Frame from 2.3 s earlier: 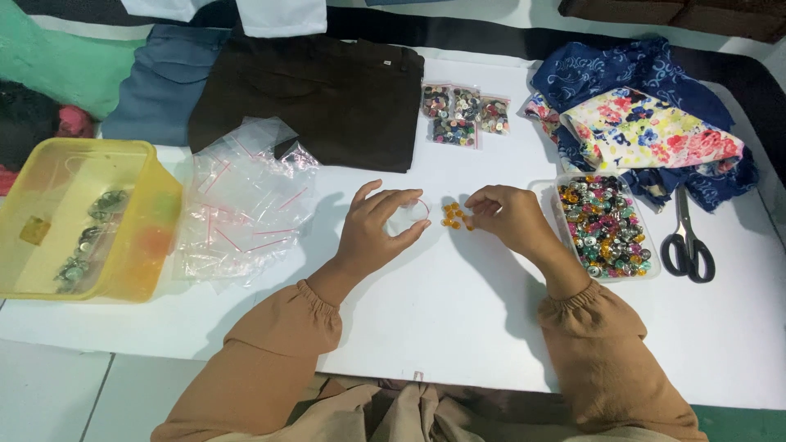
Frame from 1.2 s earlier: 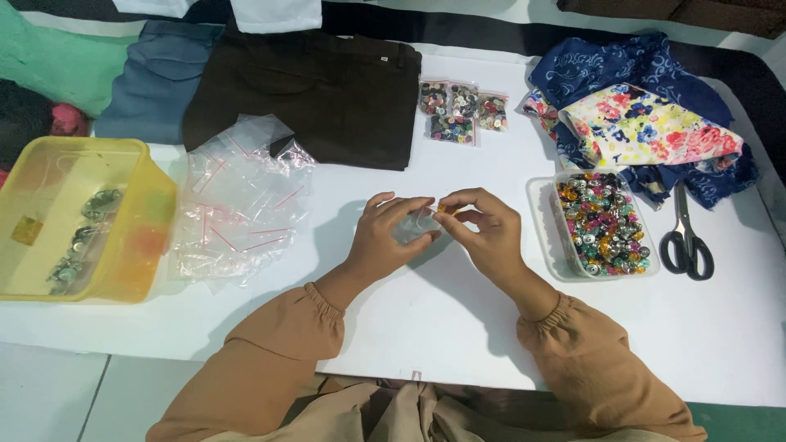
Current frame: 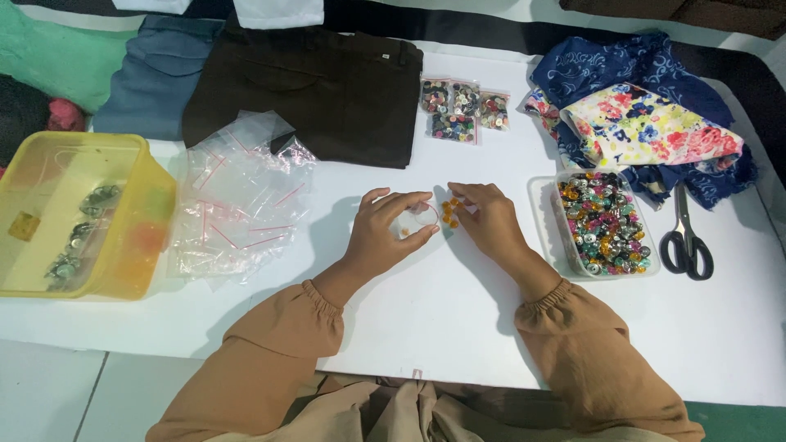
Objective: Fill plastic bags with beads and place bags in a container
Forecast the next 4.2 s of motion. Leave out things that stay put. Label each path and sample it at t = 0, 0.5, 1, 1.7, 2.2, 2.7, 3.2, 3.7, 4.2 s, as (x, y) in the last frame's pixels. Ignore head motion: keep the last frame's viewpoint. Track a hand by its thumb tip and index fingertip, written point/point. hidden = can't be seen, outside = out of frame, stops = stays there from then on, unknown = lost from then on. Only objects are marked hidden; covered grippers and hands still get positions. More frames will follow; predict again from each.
small bunch of orange beads: (450, 215) (450, 215) (448, 215) (447, 215) (403, 230) (405, 231) stops
right hand: (460, 210)/(454, 187) (454, 201)/(452, 189) (434, 212)/(432, 193) (454, 227)/(451, 210) (450, 211)/(448, 199) (433, 218)/(430, 204) (459, 199)/(462, 175) (450, 212)/(447, 184) (450, 204)/(455, 170)

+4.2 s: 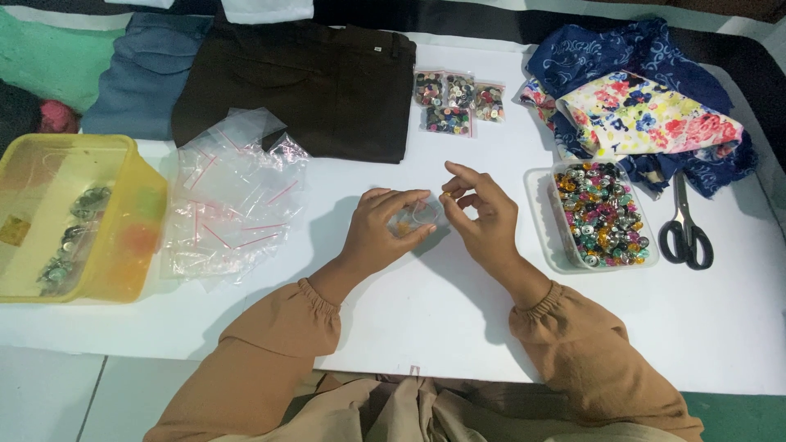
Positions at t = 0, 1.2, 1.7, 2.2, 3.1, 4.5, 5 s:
small clear zip bag: (414, 217) (404, 208) (276, 231) (10, 250) (89, 268) hidden hidden
small bunch of orange beads: (404, 227) (403, 227) (300, 246) (226, 258) (116, 278) hidden hidden
left hand: (431, 227)/(428, 194) (403, 211)/(394, 175) (298, 244)/(287, 233) (49, 247)/(6, 245) (50, 275)/(48, 271) (450, 244)/(449, 236) (571, 210)/(577, 198)
right hand: (445, 198)/(448, 163) (424, 186)/(421, 185) (283, 205)/(283, 196) (8, 222)/(6, 213) (78, 247)/(51, 224) (510, 224)/(502, 214) (620, 196)/(616, 184)

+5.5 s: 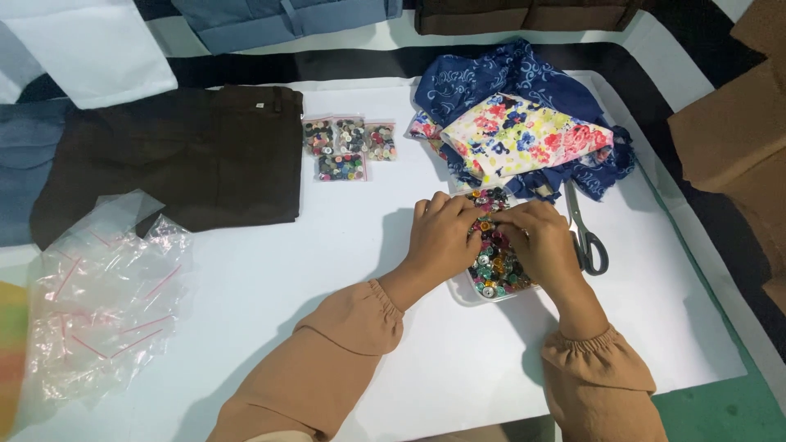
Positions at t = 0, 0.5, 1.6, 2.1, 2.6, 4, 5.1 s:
left hand: (474, 233)/(479, 215) (475, 227)/(483, 212) (461, 226)/(462, 221) (467, 227)/(465, 224) (444, 230)/(445, 225) (444, 232)/(440, 226) (391, 281)/(395, 273)
right hand: (501, 225)/(492, 215) (487, 232)/(487, 220) (485, 225)/(490, 217) (486, 222)/(491, 215) (458, 233)/(467, 230) (481, 221)/(486, 218) (481, 254)/(475, 243)

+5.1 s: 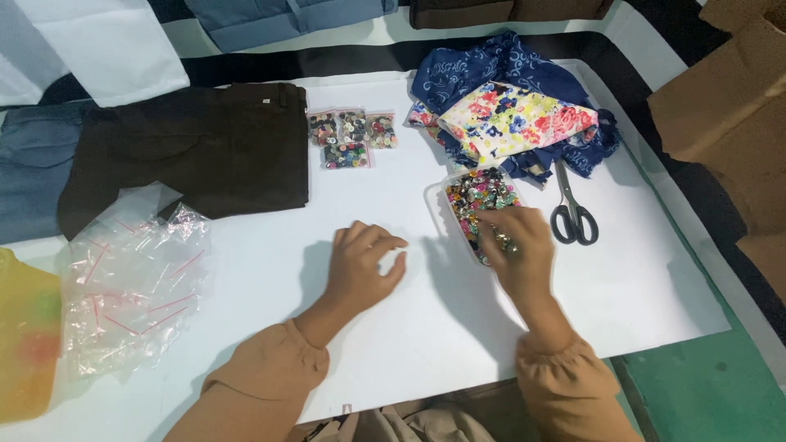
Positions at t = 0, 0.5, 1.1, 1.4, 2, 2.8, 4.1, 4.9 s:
left hand: (400, 254)/(404, 247) (466, 227)/(470, 221) (467, 219)/(470, 214) (473, 220)/(474, 210) (367, 256)/(367, 247) (361, 262)/(362, 249) (489, 239)/(491, 232) (498, 232)/(496, 224)
right hand: (483, 225)/(476, 214) (507, 241)/(500, 231) (492, 231)/(489, 219) (485, 236)/(483, 222) (399, 254)/(399, 244) (385, 260)/(382, 246) (506, 247)/(506, 236) (507, 238)/(511, 230)

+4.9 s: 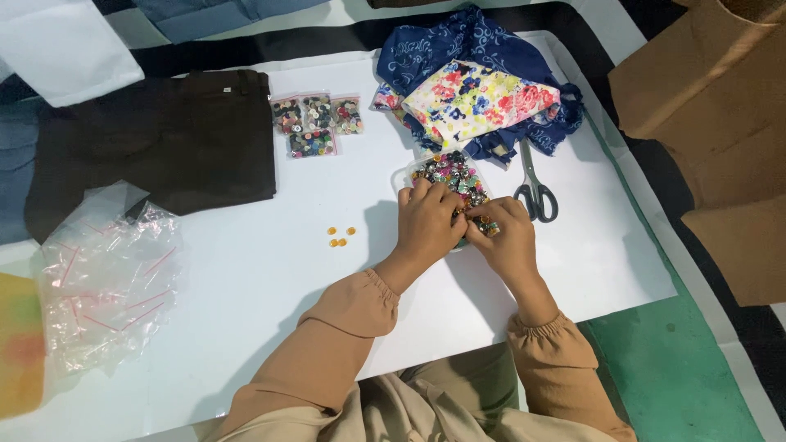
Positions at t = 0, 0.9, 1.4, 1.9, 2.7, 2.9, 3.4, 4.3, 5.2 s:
left hand: (459, 216)/(456, 209) (329, 255)/(323, 251) (338, 257)/(332, 247) (397, 254)/(400, 245) (428, 221)/(428, 225) (429, 219)/(430, 222) (368, 233)/(361, 229) (331, 265)/(325, 263) (112, 330)/(101, 324)
right hand: (466, 222)/(470, 214) (356, 246)/(350, 237) (354, 254)/(347, 243) (476, 225)/(470, 214) (491, 227)/(489, 215) (488, 227)/(487, 215) (436, 223)/(435, 213) (356, 252)/(359, 241) (176, 297)/(154, 298)

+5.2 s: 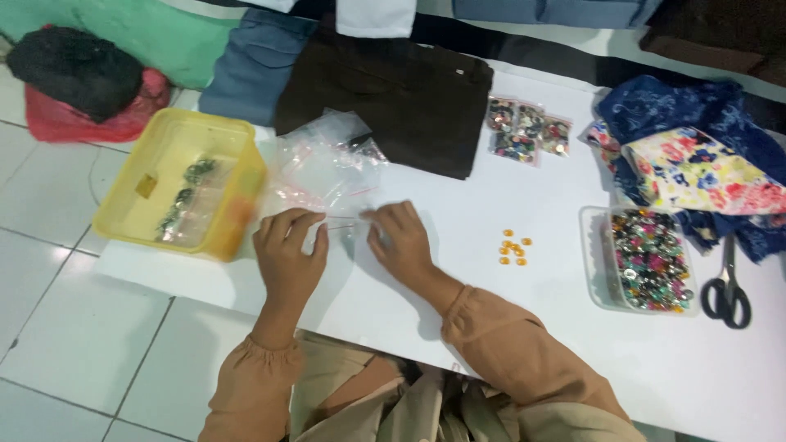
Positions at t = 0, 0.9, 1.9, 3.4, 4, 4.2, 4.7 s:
small clear zip bag: (341, 236) (370, 207) (475, 223) (477, 213) (476, 212) (478, 213) (477, 220)
left hand: (322, 226)/(324, 218) (372, 199)/(370, 168) (465, 206)/(468, 214) (491, 222)/(493, 189) (491, 222)/(492, 190) (490, 223)/(491, 191) (489, 222)/(491, 198)
right hand: (373, 224)/(364, 217) (386, 197)/(379, 193) (488, 208)/(485, 200) (528, 244)/(523, 238) (516, 229)/(508, 224) (519, 220)/(509, 210) (495, 217)/(492, 202)

